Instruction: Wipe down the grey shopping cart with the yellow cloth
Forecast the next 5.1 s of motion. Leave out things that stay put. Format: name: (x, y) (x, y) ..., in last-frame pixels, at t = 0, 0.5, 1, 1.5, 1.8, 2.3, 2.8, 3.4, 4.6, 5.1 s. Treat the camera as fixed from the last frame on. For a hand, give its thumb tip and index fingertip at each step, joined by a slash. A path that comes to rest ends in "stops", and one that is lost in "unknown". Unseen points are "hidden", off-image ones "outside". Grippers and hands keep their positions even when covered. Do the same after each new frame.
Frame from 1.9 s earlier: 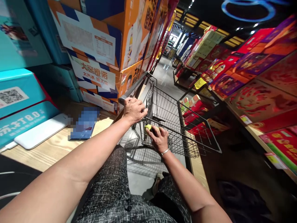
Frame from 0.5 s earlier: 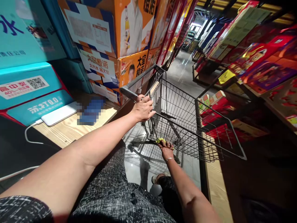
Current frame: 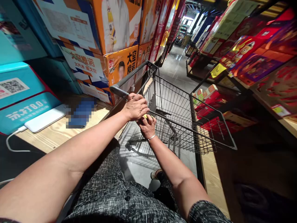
grey wire shopping cart: (172, 116) (169, 115) (162, 111) (162, 110) (164, 111) (170, 117) (172, 119) (173, 116) (174, 118) (177, 118)
yellow cloth: (146, 117) (151, 139) (161, 115) (160, 140) (167, 118) (205, 135) (175, 121) (163, 139) (177, 146) (191, 151)
left hand: (149, 109)/(147, 110) (150, 111)/(146, 111) (149, 108)/(148, 110) (149, 109)/(149, 111) (148, 109)/(148, 110) (148, 107)/(144, 110) (151, 109)/(149, 109) (161, 121)/(161, 116) (161, 122)/(160, 120) (178, 133)/(185, 124)
right hand: (139, 124)/(134, 120) (154, 144)/(149, 140) (161, 124)/(155, 119) (160, 144)/(158, 140) (164, 125)/(162, 120) (207, 140)/(205, 132) (178, 126)/(176, 118) (165, 144)/(161, 141) (179, 153)/(174, 148) (192, 158)/(188, 152)

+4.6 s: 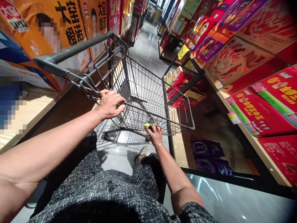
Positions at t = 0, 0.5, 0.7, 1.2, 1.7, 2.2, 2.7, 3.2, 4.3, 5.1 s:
grey wire shopping cart: (138, 99) (142, 99) (143, 95) (143, 95) (143, 94) (142, 95) (140, 99) (139, 98) (148, 95) (142, 105)
yellow cloth: (148, 126) (160, 127) (157, 131) (187, 123) (170, 131) (162, 116) (184, 131) (177, 128) (143, 132) (143, 130)
left hand: (125, 105)/(124, 103) (143, 113)/(150, 104) (148, 115)/(155, 106) (150, 117)/(150, 112) (151, 117)/(149, 112) (152, 119)/(149, 115) (153, 112)/(148, 111) (149, 104)/(148, 102) (138, 102)/(145, 99) (126, 121)/(126, 123)
right hand: (150, 131)/(146, 128) (161, 133)/(157, 129) (158, 138)/(155, 133) (179, 124)/(186, 121) (180, 124)/(184, 123) (166, 123)/(163, 116) (183, 134)/(182, 128) (177, 130)/(176, 124) (143, 142)/(137, 137) (148, 139)/(140, 131)

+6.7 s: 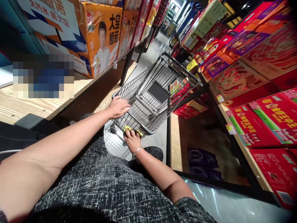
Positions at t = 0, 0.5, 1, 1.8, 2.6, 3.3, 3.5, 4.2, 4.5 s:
grey wire shopping cart: (149, 101) (150, 99) (148, 97) (149, 99) (149, 98) (149, 97) (149, 98) (155, 103) (159, 105)
yellow cloth: (131, 130) (122, 129) (141, 116) (117, 124) (129, 121) (145, 107) (162, 105) (154, 106) (136, 107)
left hand: (129, 108)/(131, 107) (122, 102)/(126, 97) (130, 110)/(131, 113) (122, 92)/(127, 103) (128, 106)/(130, 103) (131, 116)/(128, 118) (132, 117)/(128, 118) (124, 99)/(126, 106) (123, 92)/(125, 102)
right hand: (125, 139)/(122, 136) (124, 139)/(117, 134) (149, 122)/(141, 116) (118, 134)/(112, 131) (131, 125)/(127, 124) (149, 112)/(145, 106) (165, 106)/(161, 103) (154, 114)/(153, 104) (134, 115)/(130, 110)

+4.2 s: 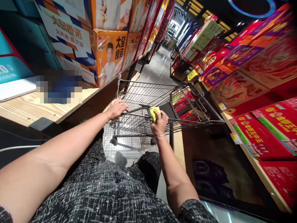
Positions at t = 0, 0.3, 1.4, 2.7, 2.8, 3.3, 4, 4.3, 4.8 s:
yellow cloth: (155, 113) (137, 113) (137, 120) (137, 129) (140, 126) (177, 121) (172, 121) (179, 125) (140, 130)
left hand: (127, 106)/(129, 112) (125, 100)/(127, 109) (133, 106)/(132, 108) (143, 105)/(143, 108) (143, 104)/(142, 107) (144, 106)/(143, 106) (142, 107)/(146, 101) (147, 107)/(148, 104) (149, 106)/(149, 109)
right hand: (155, 121)/(154, 111) (135, 121)/(132, 117) (136, 127)/(131, 123) (134, 131)/(131, 130) (137, 130)/(134, 128) (173, 129)/(173, 119) (175, 128)/(172, 119) (176, 133)/(173, 125) (137, 132)/(136, 130)

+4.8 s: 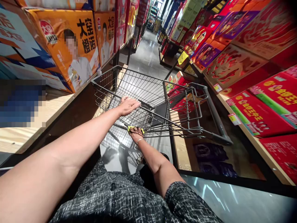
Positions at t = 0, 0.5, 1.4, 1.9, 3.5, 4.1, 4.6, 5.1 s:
grey wire shopping cart: (148, 105) (147, 105) (144, 106) (143, 105) (142, 106) (143, 106) stops
yellow cloth: (135, 130) (184, 121) (212, 132) (181, 119) (205, 112) (164, 119) (125, 142) (223, 128)
left hand: (138, 104)/(140, 107) (140, 103)/(139, 104) (149, 117)/(151, 111) (148, 118)/(150, 112) (132, 102)/(138, 113) (130, 100)/(139, 110) (132, 102)/(137, 111) (139, 102)/(140, 106)
right hand: (132, 133)/(130, 131) (179, 132)/(174, 124) (206, 142)/(202, 134) (184, 131)/(177, 122) (203, 113)/(205, 110) (163, 124)/(167, 123) (141, 160)/(123, 147) (224, 140)/(223, 125)

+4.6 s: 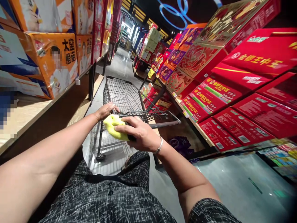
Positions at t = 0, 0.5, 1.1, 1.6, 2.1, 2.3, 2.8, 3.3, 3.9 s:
grey wire shopping cart: (124, 107) (126, 106) (128, 107) (127, 105) (127, 103) (129, 102) (131, 100) (128, 98) (125, 98)
yellow cloth: (115, 126) (177, 117) (155, 122) (157, 121) (148, 117) (142, 115) (134, 107) (127, 104) (122, 102)
left hand: (115, 104)/(119, 112) (121, 102)/(122, 106) (131, 137)/(124, 132) (107, 115)/(104, 109) (141, 132)/(140, 121) (138, 123)/(131, 120) (140, 119)/(132, 109) (123, 110)/(120, 107) (92, 84)/(87, 86)
right hand: (127, 137)/(114, 130) (178, 124)/(177, 115) (158, 130)/(153, 121) (157, 129)/(156, 119) (151, 124)/(146, 117) (144, 119)/(141, 114) (135, 106)/(133, 108) (128, 104)/(127, 106) (123, 108)/(119, 101)

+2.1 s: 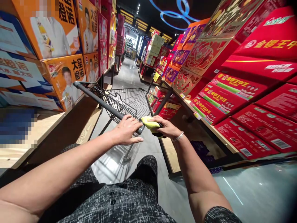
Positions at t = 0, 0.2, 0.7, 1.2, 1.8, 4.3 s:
grey wire shopping cart: (128, 110) (129, 109) (131, 107) (130, 104) (127, 105) (126, 108)
yellow cloth: (150, 122) (146, 120) (137, 113) (130, 111) (125, 109) (127, 91)
left hand: (143, 139)/(142, 127) (139, 130)/(132, 126) (142, 125)/(134, 115) (125, 116)/(123, 114) (96, 95)/(92, 97) (104, 100)/(101, 104)
right hand: (153, 129)/(148, 122) (148, 124)/(145, 120) (137, 112)/(136, 114) (131, 110)/(130, 112) (126, 115)/(122, 108) (125, 95)/(126, 85)

